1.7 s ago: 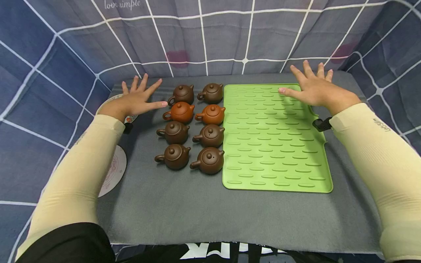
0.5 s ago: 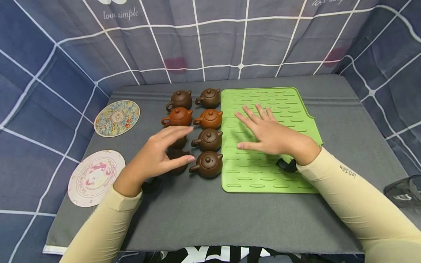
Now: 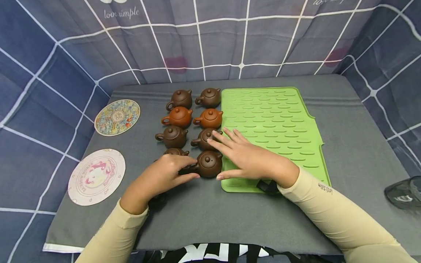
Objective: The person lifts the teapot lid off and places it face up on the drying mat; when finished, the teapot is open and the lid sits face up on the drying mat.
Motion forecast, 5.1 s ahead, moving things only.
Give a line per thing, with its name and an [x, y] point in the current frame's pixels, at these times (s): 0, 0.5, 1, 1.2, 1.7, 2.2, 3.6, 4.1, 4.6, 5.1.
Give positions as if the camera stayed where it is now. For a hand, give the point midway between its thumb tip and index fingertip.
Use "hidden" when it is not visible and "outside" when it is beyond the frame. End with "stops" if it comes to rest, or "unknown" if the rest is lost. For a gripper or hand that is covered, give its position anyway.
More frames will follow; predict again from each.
brown clay teapot lid: [208, 161] [206, 160] [206, 159] [207, 160] [206, 160] [207, 162] [299, 139] [299, 161] [297, 166] [301, 166]
right hand: [211, 159] [206, 160] [204, 160] [203, 160] [202, 161] [202, 165] [297, 140] [297, 164] [296, 167] [298, 167]

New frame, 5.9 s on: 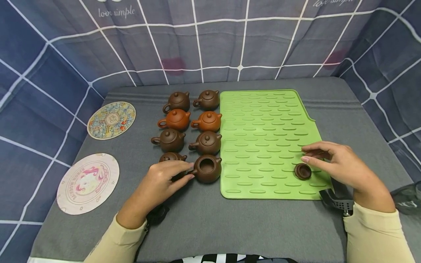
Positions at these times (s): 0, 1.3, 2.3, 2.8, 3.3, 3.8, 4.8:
brown clay teapot lid: [208, 140] [208, 140] [209, 139] [209, 139] [210, 138] [222, 133] [299, 136]
left hand: [192, 173] [192, 144] stops
right hand: [304, 155] [211, 135] [201, 139] [200, 139] [198, 138] [217, 129] [296, 136]

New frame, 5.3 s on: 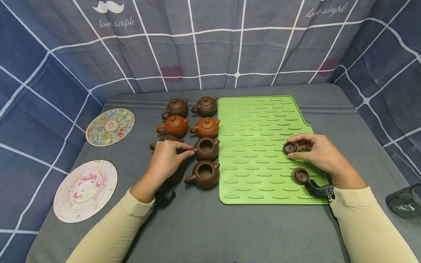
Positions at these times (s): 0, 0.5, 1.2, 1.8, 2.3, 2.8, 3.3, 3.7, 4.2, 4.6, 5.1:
left hand: [191, 151] [191, 150] [191, 151] [189, 149] [190, 134] [190, 126] [192, 129] stops
right hand: [288, 149] [291, 148] [295, 145] [296, 142] [291, 134] [256, 127] [221, 126] [213, 125] [205, 120] [203, 121] [201, 119]

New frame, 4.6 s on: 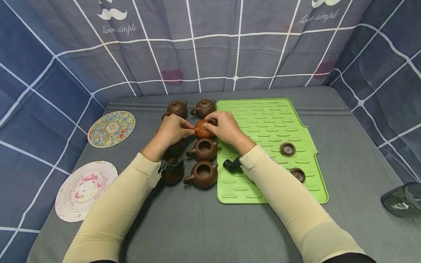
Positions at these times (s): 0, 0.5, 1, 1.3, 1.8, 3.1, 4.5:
orange clay teapot lid: [207, 123] [206, 123] [207, 125] [225, 122] [280, 115] [281, 129] hidden
left hand: [192, 131] [192, 130] [192, 130] [192, 130] [192, 130] [192, 130] [192, 102]
right hand: [202, 122] [200, 120] [199, 125] [224, 117] [275, 114] [281, 125] [227, 108]

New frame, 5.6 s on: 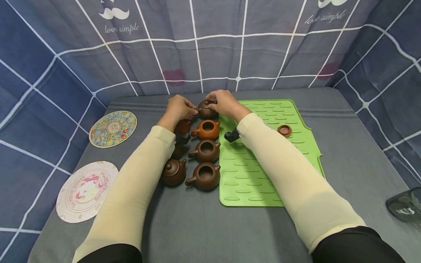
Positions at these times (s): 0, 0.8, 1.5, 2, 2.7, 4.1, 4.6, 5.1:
brown clay teapot lid: [208, 104] [207, 104] [207, 101] [246, 95] [277, 110] [280, 114] stops
left hand: [194, 111] [195, 111] [195, 111] [194, 111] [195, 111] [195, 111] [188, 83] [156, 143]
right hand: [205, 101] [202, 101] [197, 98] [243, 90] [275, 110] [273, 107] [249, 121] [212, 137]

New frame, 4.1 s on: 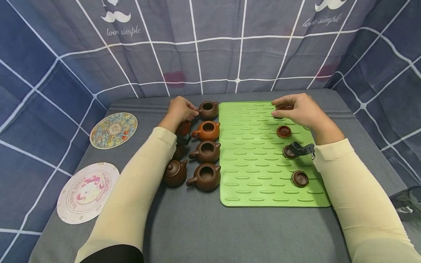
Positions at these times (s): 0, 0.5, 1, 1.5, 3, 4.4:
brown clay teapot lid: [172, 169] [172, 169] [172, 169] [172, 169] [171, 167] [251, 154]
left hand: [196, 112] [189, 84] [157, 142] [156, 166] [157, 177] [157, 177]
right hand: [272, 108] [249, 121] [212, 137] [173, 164] [162, 170] [246, 156]

